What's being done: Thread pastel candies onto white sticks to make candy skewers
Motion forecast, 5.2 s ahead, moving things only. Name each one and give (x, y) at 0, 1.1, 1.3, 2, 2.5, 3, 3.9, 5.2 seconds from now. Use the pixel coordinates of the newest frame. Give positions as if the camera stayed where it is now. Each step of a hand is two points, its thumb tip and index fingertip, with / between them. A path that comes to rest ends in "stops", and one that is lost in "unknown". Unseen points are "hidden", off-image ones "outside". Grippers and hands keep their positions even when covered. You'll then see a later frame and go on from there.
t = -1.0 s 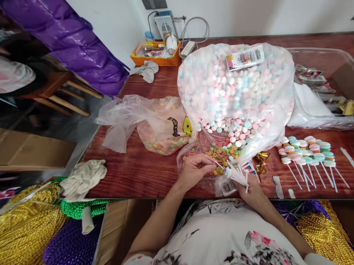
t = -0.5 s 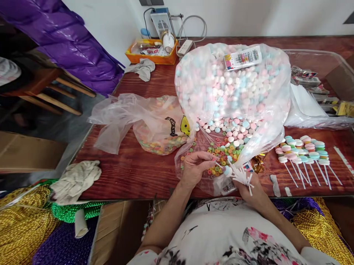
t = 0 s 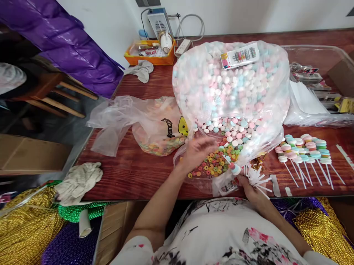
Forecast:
bunch of white sticks: (255, 179) (238, 173) (236, 178) (243, 184) (242, 186) (256, 182) (269, 180) (246, 185)
white stick with pastel candies: (236, 169) (228, 163) (226, 168) (226, 169) (226, 171) (237, 169) (250, 166) (231, 173)
pale blue round candy: hidden (213, 150) (212, 156) (212, 154) (218, 160) (234, 162) (245, 158) (226, 168)
left hand: (216, 147)/(218, 137) (212, 153)/(210, 147) (214, 162)/(210, 154) (213, 165)/(209, 149) (217, 170)/(221, 160) (232, 175)/(239, 166) (227, 151)/(228, 141) (214, 168)/(220, 165)
right hand: (239, 176)/(239, 184) (236, 178)/(232, 178) (235, 181)/(231, 184) (231, 178)/(226, 183) (232, 180)/(226, 183) (239, 177)/(235, 172) (252, 174)/(250, 176) (240, 183)/(238, 189)

